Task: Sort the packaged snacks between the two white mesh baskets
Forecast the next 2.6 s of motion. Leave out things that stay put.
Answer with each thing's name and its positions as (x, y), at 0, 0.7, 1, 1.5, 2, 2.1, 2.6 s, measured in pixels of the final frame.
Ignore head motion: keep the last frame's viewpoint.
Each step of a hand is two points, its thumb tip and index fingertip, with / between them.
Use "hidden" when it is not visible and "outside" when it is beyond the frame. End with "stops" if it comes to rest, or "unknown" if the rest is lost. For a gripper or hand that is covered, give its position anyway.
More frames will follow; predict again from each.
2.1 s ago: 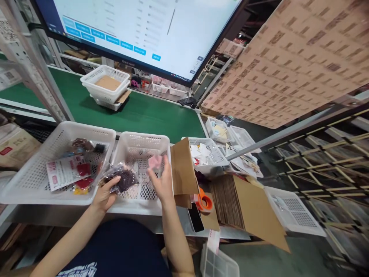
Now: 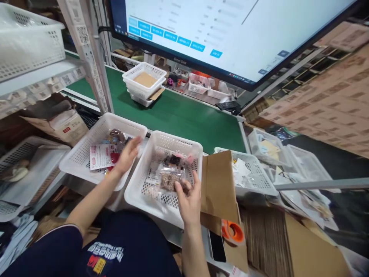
clear packets of dark snacks: (171, 176) (175, 170) stops
black and yellow snack packet: hidden (133, 139) (136, 122) (204, 183) (188, 168) stops
blue and brown snack packet: (115, 136) (124, 136) (123, 121) (151, 167) (148, 181) (150, 179) (175, 162)
flat white packet with red print: (101, 156) (101, 156) (101, 156) (101, 156) (101, 156) (101, 156) (110, 155)
left hand: (141, 147)/(141, 138) (130, 140)/(129, 134) (132, 128)/(124, 121) (158, 166)/(154, 158) (151, 172)/(158, 174) (151, 170)/(157, 169) (111, 152)/(108, 153)
right hand: (174, 183)/(190, 172) (166, 193)/(175, 177) (165, 189)/(169, 175) (188, 177)/(191, 168) (151, 184)/(156, 168) (160, 181)/(161, 179) (171, 185)/(177, 172)

